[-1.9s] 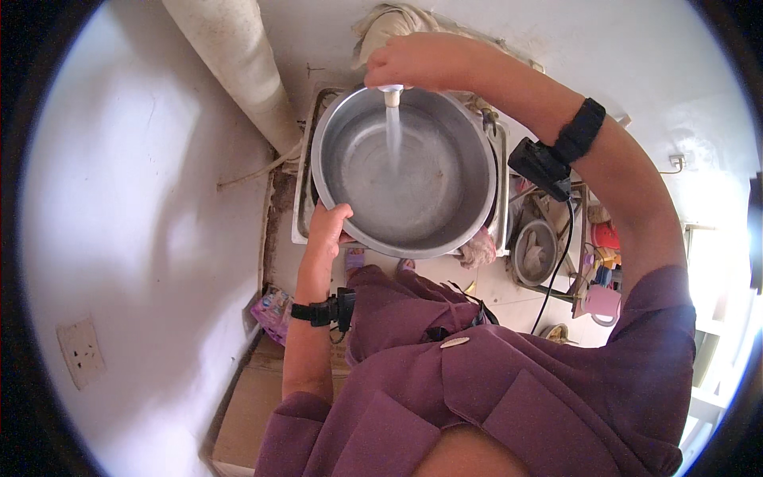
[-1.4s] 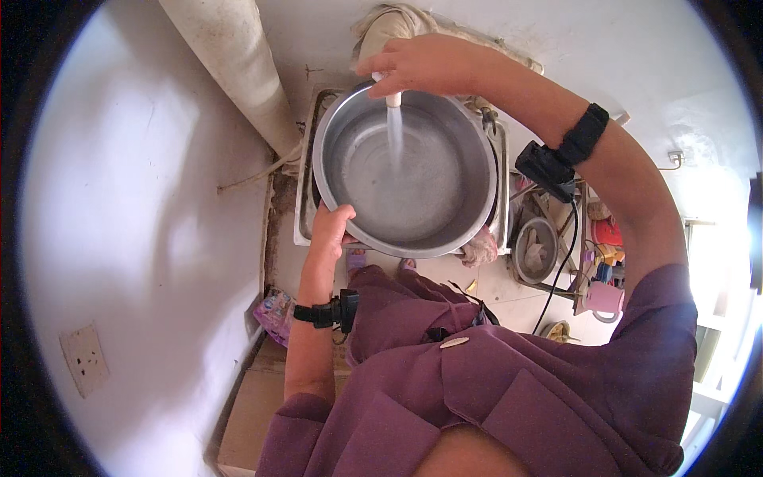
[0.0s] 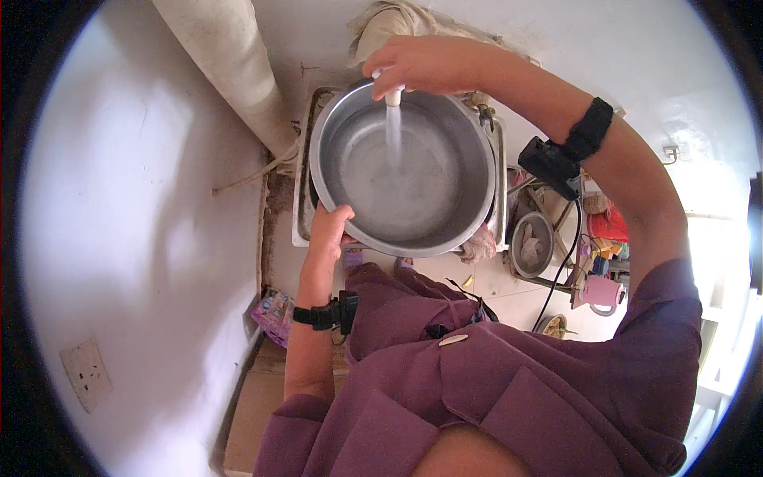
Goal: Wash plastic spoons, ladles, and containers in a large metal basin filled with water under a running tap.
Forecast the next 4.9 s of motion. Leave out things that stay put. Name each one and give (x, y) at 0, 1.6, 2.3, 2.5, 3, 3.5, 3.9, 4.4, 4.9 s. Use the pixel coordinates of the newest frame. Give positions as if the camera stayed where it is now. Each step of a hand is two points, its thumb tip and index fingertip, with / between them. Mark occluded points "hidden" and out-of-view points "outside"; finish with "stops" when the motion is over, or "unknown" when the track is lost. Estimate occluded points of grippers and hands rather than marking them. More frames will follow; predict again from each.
large metal basin: (402, 167) (403, 173) (398, 174) (399, 172) (402, 167) (403, 172) (414, 188) (477, 227) (566, 295)
left hand: (351, 213)/(342, 196) (350, 207)/(345, 196) (350, 213)/(340, 196) (350, 213)/(341, 196) (348, 213)/(332, 198) (300, 152)/(306, 154) (303, 159)/(311, 161) (377, 172)/(377, 171) (554, 229)/(546, 227)
right hand: (408, 86)/(377, 95) (373, 95)/(375, 72) (366, 91)/(381, 74) (368, 92)/(384, 73) (490, 158)/(484, 165) (488, 156)/(481, 169) (501, 179)/(491, 194) (542, 238)/(530, 247) (579, 329)/(569, 330)

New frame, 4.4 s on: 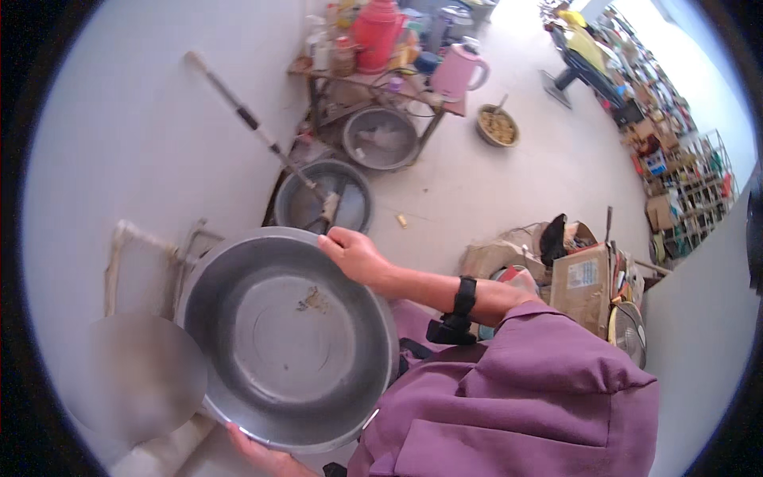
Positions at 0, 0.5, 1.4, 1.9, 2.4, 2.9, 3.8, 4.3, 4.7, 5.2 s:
large metal basin: (287, 339) (428, 183) (563, 128) (605, 123) (635, 130) (650, 137) (656, 129) (651, 115) (642, 98) (627, 73)
left hand: (230, 429)/(233, 411) (310, 221)/(312, 221) (537, 92)/(534, 92) (589, 87)/(590, 90) (624, 104)/(623, 107) (643, 116)/(642, 119) (650, 114)/(650, 116) (645, 101)/(644, 104) (636, 87)/(637, 89) (620, 64)/(621, 65)
right hand: (321, 239)/(334, 251) (492, 156)/(488, 171) (600, 170)/(591, 170) (626, 160)/(621, 160) (651, 160)/(647, 158) (663, 161)/(660, 159) (668, 145)/(665, 146) (662, 127)/(660, 128) (652, 108)/(650, 108) (634, 79)/(633, 80)

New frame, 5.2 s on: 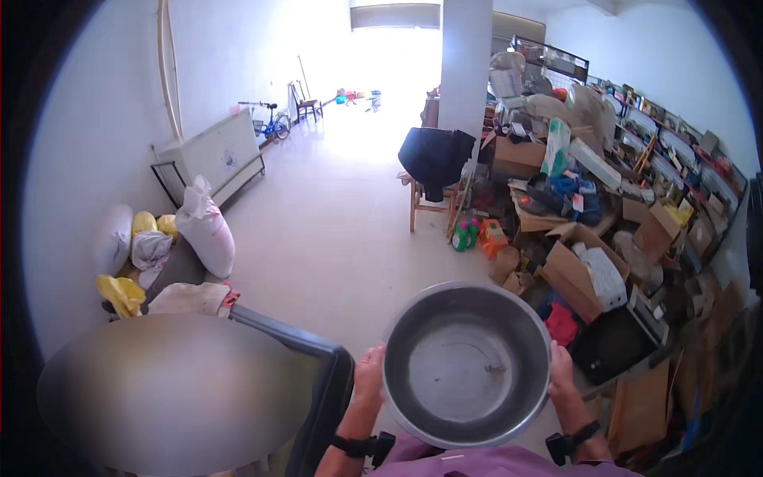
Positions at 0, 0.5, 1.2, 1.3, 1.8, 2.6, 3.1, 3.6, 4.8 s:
large metal basin: (466, 365) (376, 207) (326, 140) (324, 134) (329, 114) (344, 94) (354, 87) (365, 82) (382, 74)
left hand: (377, 343)/(387, 344) (320, 209)/(327, 210) (292, 141)/(297, 143) (292, 135)/(297, 136) (304, 114)/(308, 116) (328, 94)/(330, 96) (340, 86)/(342, 87) (353, 82)/(355, 83) (374, 73)/(375, 74)
right hand: (556, 341)/(546, 350) (434, 193)/(431, 200) (356, 134)/(355, 138) (353, 128)/(352, 132) (350, 109)/(349, 113) (361, 92)/(360, 94) (368, 86)/(368, 88) (377, 81)/(376, 83) (392, 75)/(391, 76)

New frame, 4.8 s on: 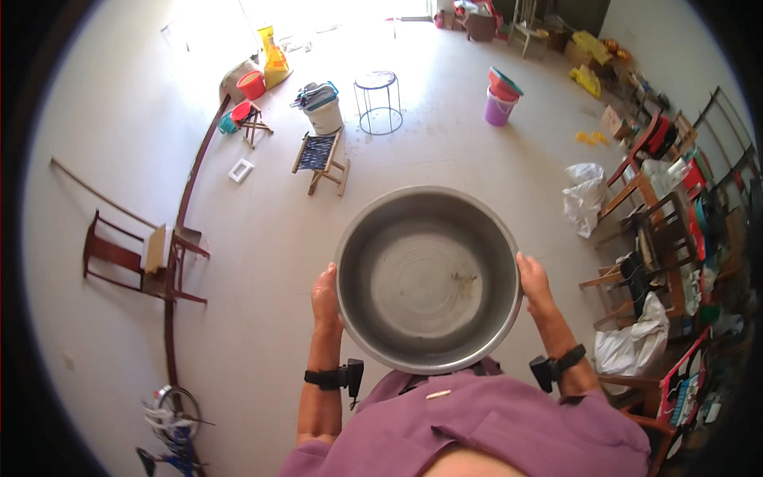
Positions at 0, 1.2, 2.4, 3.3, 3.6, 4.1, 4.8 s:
large metal basin: (428, 280) (381, 57) (372, 61) stops
left hand: (333, 264)/(346, 262) (341, 55)/(347, 58) (345, 65)/(346, 68) (312, 78)/(306, 82) (307, 78)/(299, 83) (312, 82)/(302, 87) (310, 86)/(306, 89)
right hand: (521, 252)/(514, 264) (423, 51)/(420, 56) (400, 53)/(398, 57) (364, 46)/(365, 48) (330, 75)/(330, 79) (324, 94)/(325, 97) (323, 92)/(324, 95)

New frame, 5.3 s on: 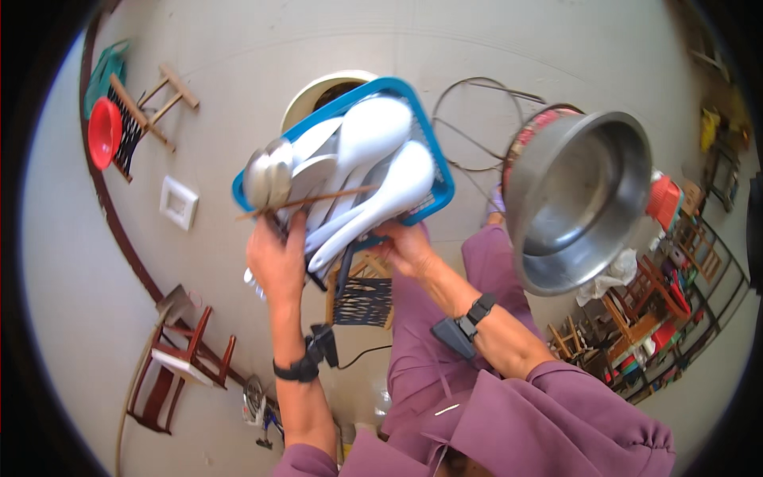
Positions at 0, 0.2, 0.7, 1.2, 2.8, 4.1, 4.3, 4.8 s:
blue plastic basket: (348, 167) (382, 211) (620, 296) (636, 284) (653, 310) (656, 293) stops
bunch of plastic spoons and ladles: (337, 179) (356, 226) (589, 277) (599, 263) (561, 193) (558, 189) (560, 179) (558, 173)
left hand: (297, 217)/(276, 220) (308, 293)/(279, 281) (590, 300)/(575, 280) (594, 265)/(583, 241) (545, 205)/(522, 191) (553, 249)/(567, 224) (536, 232)/(570, 213) (574, 171)/(584, 135)
right hand: (375, 230)/(368, 211) (405, 285)/(398, 259) (598, 328)/(595, 308) (632, 307)/(625, 302) (670, 321)/(659, 312) (650, 313)/(650, 304) (646, 312)/(646, 302) (645, 313)/(644, 300)

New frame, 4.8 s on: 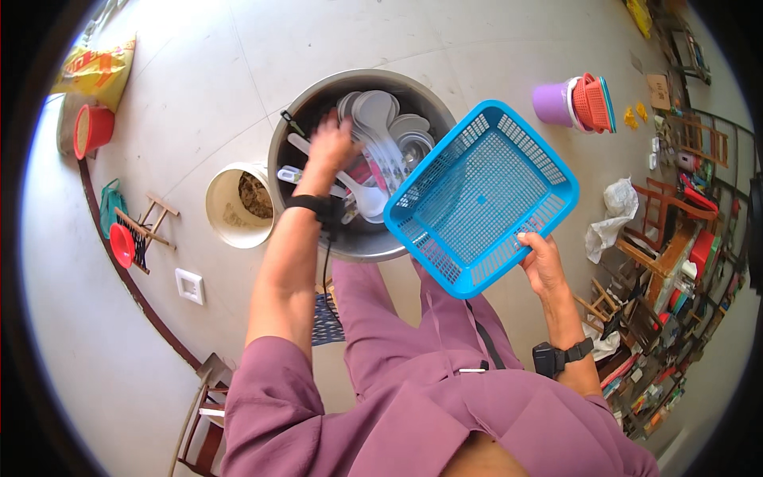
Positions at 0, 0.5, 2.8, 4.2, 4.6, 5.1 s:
blue plastic basket: (482, 198) (467, 189) (321, 319) hidden hidden hidden
left hand: (358, 146)/(347, 115) (367, 217)/(385, 191) (451, 248)/(438, 220) (709, 180)/(703, 168) (730, 181)/(723, 187) (722, 198)/(717, 200)
right hand: (522, 235)/(522, 221) (530, 223)/(532, 200) (594, 319)/(597, 307) (712, 219)/(705, 217) (709, 207)/(706, 212) (718, 206)/(718, 206)

